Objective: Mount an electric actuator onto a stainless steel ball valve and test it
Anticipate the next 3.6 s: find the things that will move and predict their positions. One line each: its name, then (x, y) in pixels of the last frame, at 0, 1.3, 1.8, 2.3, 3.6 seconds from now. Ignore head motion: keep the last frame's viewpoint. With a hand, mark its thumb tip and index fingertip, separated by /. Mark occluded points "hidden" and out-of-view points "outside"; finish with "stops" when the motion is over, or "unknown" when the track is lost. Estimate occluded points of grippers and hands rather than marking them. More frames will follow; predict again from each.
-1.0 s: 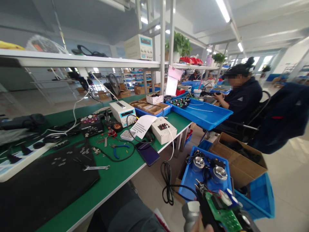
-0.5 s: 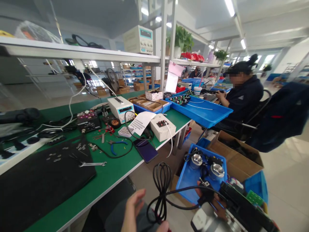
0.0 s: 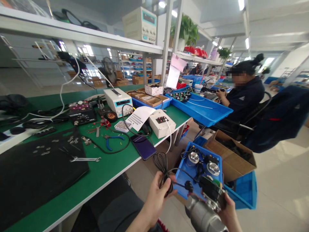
steel ball valve with mounted black actuator and power cord: (207, 203) (185, 177) (185, 177) (189, 178) (190, 177)
left hand: (170, 178)/(169, 176) (181, 174)/(177, 173) (177, 171)/(176, 171) (176, 177)/(174, 174) (190, 187)/(188, 192)
right hand: (218, 189)/(210, 188) (187, 166)/(183, 171) (187, 167)/(184, 169) unknown

